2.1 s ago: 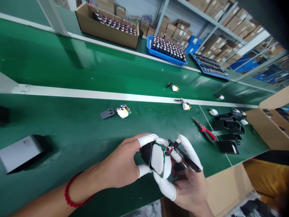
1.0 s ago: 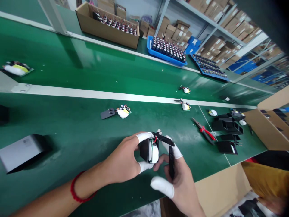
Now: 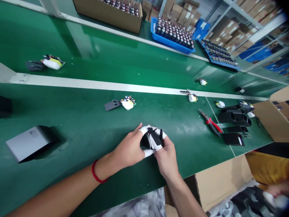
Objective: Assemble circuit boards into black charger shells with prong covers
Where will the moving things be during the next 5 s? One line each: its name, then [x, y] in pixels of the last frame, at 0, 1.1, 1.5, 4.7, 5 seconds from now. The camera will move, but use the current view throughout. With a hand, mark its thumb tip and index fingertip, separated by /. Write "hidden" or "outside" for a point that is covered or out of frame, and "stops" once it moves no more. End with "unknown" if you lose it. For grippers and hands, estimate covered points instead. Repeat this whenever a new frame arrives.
black charger shell: [145, 142] [149, 148] [149, 149] hidden hidden
circuit board with prong cover: [153, 139] [157, 147] [158, 148] hidden hidden
black tweezers: [161, 136] [182, 146] [184, 143] hidden hidden
black charger shell: [29, 143] [29, 143] [29, 143] [29, 143] [47, 141]
circuit board with prong cover: [51, 62] [51, 62] [51, 62] [51, 62] [145, 60]
right hand: [151, 134]/[150, 130] [178, 148]/[174, 145] [178, 145]/[175, 144] [163, 84]/[164, 80] [165, 80]/[167, 79]

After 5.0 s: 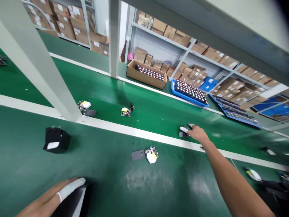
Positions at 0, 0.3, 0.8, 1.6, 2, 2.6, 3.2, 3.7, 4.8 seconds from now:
black tweezers: hidden hidden [217, 181] outside outside outside outside outside outside
black charger shell: [103, 195] [124, 200] [163, 209] outside outside [176, 208] outside outside outside
circuit board with prong cover: [184, 132] [191, 133] [208, 171] [194, 199] [193, 205] outside outside outside outside
right hand: [187, 130]/[189, 129] [187, 128]/[188, 128] [206, 161]/[191, 165] outside/[195, 202] outside outside outside outside outside

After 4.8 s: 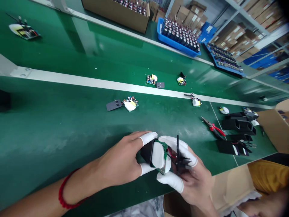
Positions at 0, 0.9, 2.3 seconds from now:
black tweezers: [184, 162] [173, 155] [165, 141]
black charger shell: [148, 153] [149, 155] [141, 145]
circuit board with prong cover: [161, 156] [159, 156] [150, 144]
left hand: [150, 162]/[158, 137] [156, 167]/[159, 142] [147, 150]/[145, 131]
right hand: [161, 175]/[174, 146] [158, 185]/[169, 140] [156, 141]/[154, 135]

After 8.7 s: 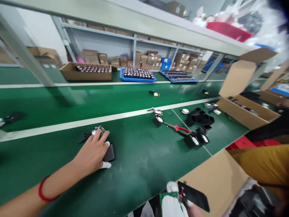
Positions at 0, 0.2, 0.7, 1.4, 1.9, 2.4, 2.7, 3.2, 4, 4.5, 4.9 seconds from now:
black tweezers: hidden hidden [132, 167] [127, 154] [124, 156] [127, 158] [125, 156] [124, 156] [124, 164] [125, 160] [123, 172]
black charger shell: [109, 153] [101, 149] [107, 161] [108, 161] [107, 160] [107, 160] [107, 159] [107, 159] [108, 161] [109, 163] [107, 161]
circuit board with prong cover: [173, 204] [137, 180] [119, 155] [105, 156] [104, 155] [107, 155] [105, 153] [108, 154] [111, 158] stops
left hand: [108, 158]/[107, 146] [107, 155]/[103, 153] [115, 175]/[120, 150] [121, 174]/[122, 155] [121, 172]/[123, 154] [119, 170]/[123, 154] [118, 169]/[123, 154] [116, 171]/[123, 157] [120, 172]/[122, 157] [120, 172]/[122, 156] [120, 169]/[122, 157]
right hand: [173, 180]/[169, 167] [151, 175]/[148, 164] [130, 164]/[136, 149] [115, 174]/[121, 150] [116, 174]/[120, 150] [121, 172]/[120, 150] [118, 173]/[118, 150] [114, 174]/[124, 146] [118, 158]/[124, 153] [120, 153]/[126, 153] unknown

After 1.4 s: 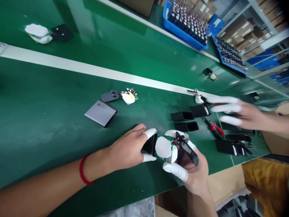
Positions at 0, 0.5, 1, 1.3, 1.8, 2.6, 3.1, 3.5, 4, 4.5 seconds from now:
black tweezers: [189, 151] [176, 148] [178, 150] [177, 149] [175, 147] [164, 151] [165, 147] [169, 165] [175, 198] [189, 167]
black charger shell: [149, 143] [150, 145] [150, 146] [150, 146] [149, 146] [149, 144] [150, 145] [149, 143] [174, 161] [174, 160]
circuit board with prong cover: [166, 148] [162, 146] [163, 147] [162, 146] [161, 147] [158, 144] [159, 143] [158, 142] [176, 150] [180, 147]
left hand: [154, 157]/[156, 136] [155, 156]/[157, 136] [152, 152]/[157, 135] [150, 151]/[157, 135] [147, 150]/[156, 138] [151, 153]/[155, 137] [151, 153]/[155, 136] [154, 151]/[155, 137] [177, 167]/[185, 133] [172, 165]/[193, 146]
right hand: [164, 168]/[173, 139] [159, 163]/[168, 137] [162, 161]/[169, 137] [161, 162]/[168, 137] [160, 165]/[170, 131] [159, 143]/[159, 134] [164, 139]/[161, 136] unknown

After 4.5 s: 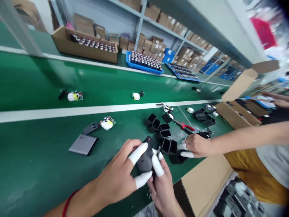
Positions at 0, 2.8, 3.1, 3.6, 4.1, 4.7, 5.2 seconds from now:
black tweezers: [156, 164] [173, 99] [161, 132] [163, 153] [159, 154] [146, 152] [149, 175]
black charger shell: [144, 162] [185, 134] stops
circuit board with prong cover: [146, 151] [190, 133] stops
black charger shell: [84, 145] [84, 145] [84, 145] [84, 145] [84, 145] [84, 145] [91, 149]
circuit board with prong cover: [136, 96] [165, 81] [146, 129] [143, 143] [151, 158] [139, 148] [146, 151]
left hand: [143, 166]/[148, 145] [111, 137]/[113, 127] [147, 145]/[141, 117] [149, 150]/[141, 130] [149, 165]/[161, 144] [136, 167]/[145, 151] [86, 153]/[101, 137]
right hand: [153, 154]/[149, 155] [167, 90]/[166, 94] [149, 146]/[149, 124] [158, 147]/[152, 139] [150, 160]/[149, 155] [134, 168]/[141, 148] [156, 147]/[144, 141]

